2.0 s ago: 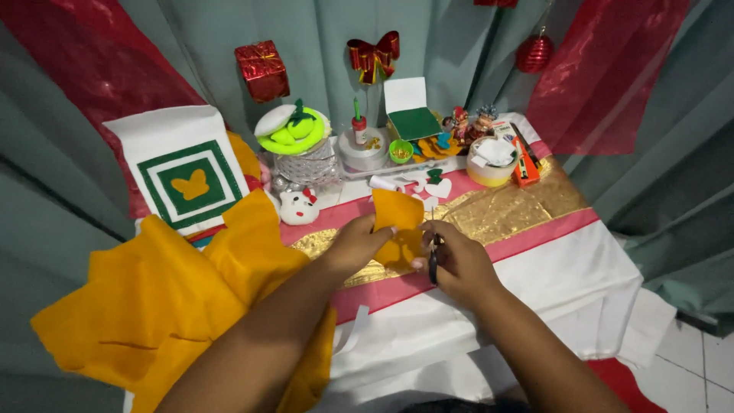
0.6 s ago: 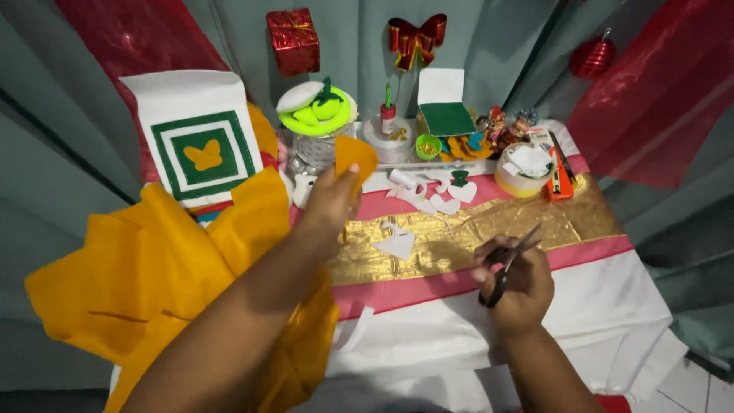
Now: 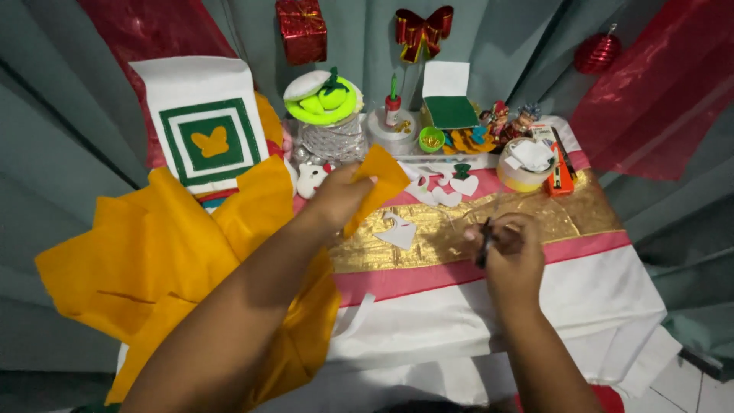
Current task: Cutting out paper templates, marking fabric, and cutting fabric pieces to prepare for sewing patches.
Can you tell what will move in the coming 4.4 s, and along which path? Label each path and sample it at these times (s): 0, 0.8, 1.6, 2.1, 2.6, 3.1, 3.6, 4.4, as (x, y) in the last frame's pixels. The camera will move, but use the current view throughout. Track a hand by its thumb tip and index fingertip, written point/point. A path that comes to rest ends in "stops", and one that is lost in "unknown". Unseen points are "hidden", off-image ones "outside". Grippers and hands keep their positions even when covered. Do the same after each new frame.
small yellow felt piece: (378, 181) (379, 196) stops
black-handled scissors: (485, 242) (449, 268) stops
white paper scrap: (440, 171) (440, 171) (538, 122) (543, 144) hidden hidden hidden hidden
curved white paper offcut: (417, 188) (417, 188) (417, 188) (417, 188) (417, 188) (449, 179) (508, 188) (508, 188)
left hand: (383, 181)/(382, 170) (376, 196)/(378, 190) (371, 193)/(370, 189) (372, 191)/(380, 194) (372, 191)/(376, 199) (370, 199)/(378, 198) (372, 197)/(379, 199) (371, 198)/(377, 193)
right hand: (464, 233)/(494, 225) (451, 215)/(457, 200) (541, 133)/(552, 148) (542, 158)/(550, 133) (531, 156)/(536, 169) (452, 186)/(452, 174) (526, 130)/(530, 123) (529, 163)/(524, 161)

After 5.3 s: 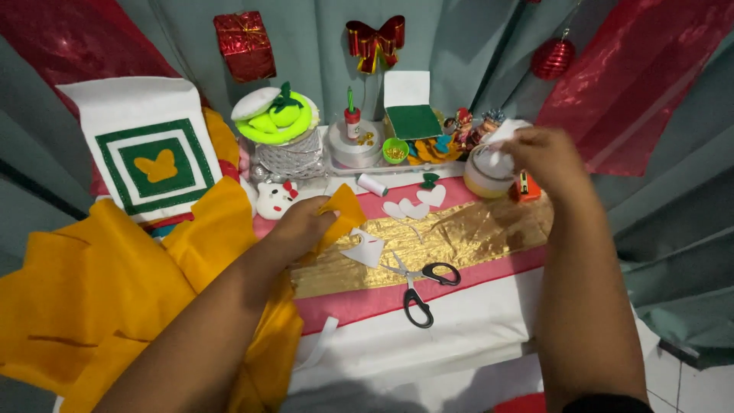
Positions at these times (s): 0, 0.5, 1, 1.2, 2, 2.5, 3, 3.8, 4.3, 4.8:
green and white felt pouch: (411, 109) (411, 109) (411, 109) (411, 109) (411, 109) (411, 109) (411, 109) (408, 121) (410, 125) (396, 89)
small dark green felt cutout: (430, 180) (430, 180) (430, 180) (429, 178) (441, 145) (437, 149) hidden hidden hidden hidden
curved white paper offcut: (502, 139) (499, 153) (495, 156) (495, 156) (495, 156) hidden hidden hidden hidden hidden
right hand: (502, 157)/(503, 156) (512, 157)/(503, 137) (437, 187)/(437, 185) (421, 192)/(435, 198) (441, 160)/(444, 169) (439, 152)/(449, 152) (440, 105)/(450, 105) (421, 100)/(419, 109) (409, 119)/(412, 108) (408, 75)/(402, 74)

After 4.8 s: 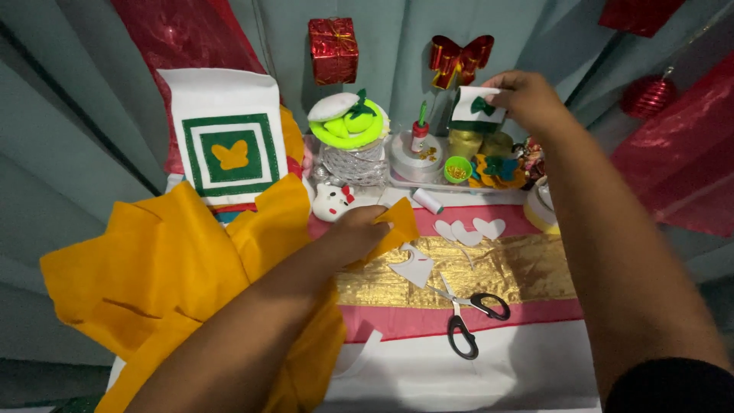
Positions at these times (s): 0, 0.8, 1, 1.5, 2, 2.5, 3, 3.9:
green and white felt pouch: (478, 109) (483, 105) (494, 107) stops
right hand: (489, 96)/(482, 94) (519, 89)/(518, 82) (531, 96)/(539, 97) (500, 126)/(500, 128) (512, 121)/(515, 119) (533, 125)/(539, 120) (517, 148)/(511, 110) (511, 191)/(498, 188)

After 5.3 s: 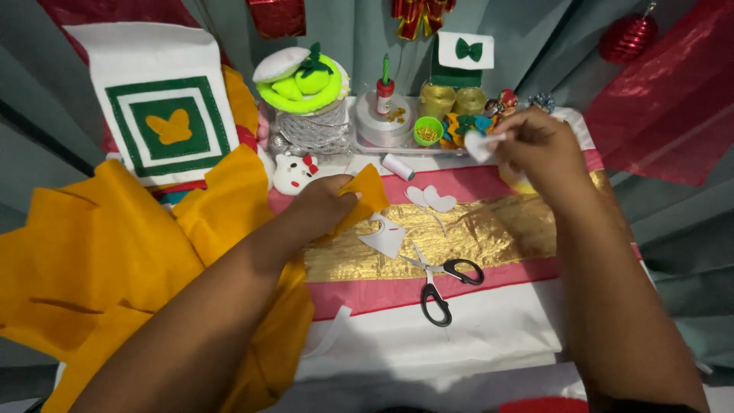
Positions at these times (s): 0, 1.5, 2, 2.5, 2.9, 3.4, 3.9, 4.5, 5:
small yellow felt piece: (365, 194) (361, 195) (367, 192) (368, 194) (366, 194) (359, 193) (367, 192) (393, 191) (389, 200)
white paper heart: (478, 145) (465, 126) stops
pair of overlapping white paper hearts: (431, 198) (426, 194) (424, 200) (446, 177) (484, 121) (471, 119) stops
thin white paper strip: (440, 223) (440, 223) (440, 223) (440, 223) (440, 223) (440, 223) (431, 199) (559, 128) hidden
left hand: (356, 197)/(362, 187) (355, 198)/(363, 187) (354, 199)/(361, 187) (356, 198)/(364, 187) (358, 200)/(364, 186) (359, 201)/(366, 190) (359, 198)/(366, 187) (358, 193)/(356, 206) (359, 197)/(361, 203)
right hand: (502, 151)/(495, 133) (440, 193)/(431, 183) (436, 201)/(435, 190) (459, 186)/(453, 176) (498, 130)/(498, 113) (467, 162)/(466, 153) (435, 216)/(441, 216) (555, 132)/(563, 137) (544, 121)/(543, 114)

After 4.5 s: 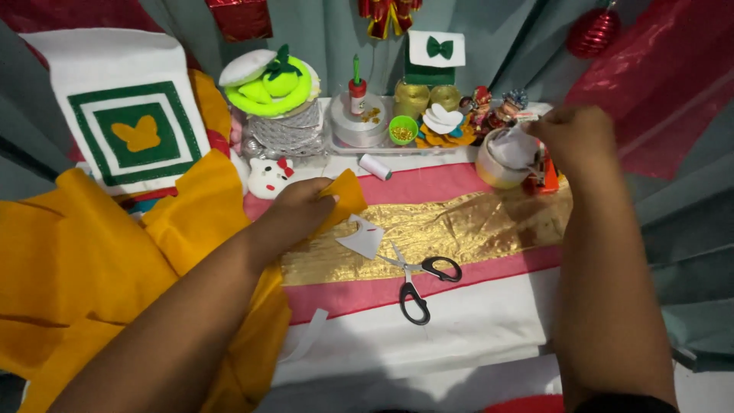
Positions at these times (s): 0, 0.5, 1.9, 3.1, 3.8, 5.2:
small yellow felt piece: (343, 197) (344, 201) (307, 188) stops
left hand: (332, 197)/(330, 210) (334, 201)/(336, 207) (342, 196)/(346, 160) (371, 215)/(361, 226) (363, 212)/(376, 200) (357, 190)/(371, 200)
right hand: (526, 128)/(534, 134) (513, 118)/(512, 112) (431, 169)/(429, 162) (522, 104)/(526, 110) (554, 118)/(571, 125) (376, 245)/(371, 240)

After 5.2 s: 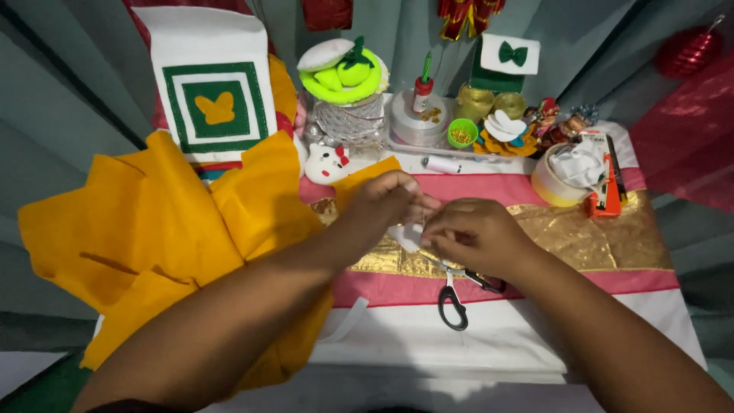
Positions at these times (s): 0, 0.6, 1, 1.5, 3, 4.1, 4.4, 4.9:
left hand: (414, 185)/(425, 196) (403, 178)/(410, 188) (403, 176)/(410, 186) (411, 184)/(422, 191) (425, 198)/(426, 205) (417, 198)/(426, 198) (421, 203)/(426, 197) (422, 215)/(425, 203)
right hand: (427, 241)/(423, 235) (491, 178)/(487, 170) (491, 181)/(485, 174) (440, 200)/(426, 210) (465, 188)/(461, 187) (456, 203)/(454, 209) (446, 208)/(444, 207) (450, 196)/(447, 200)

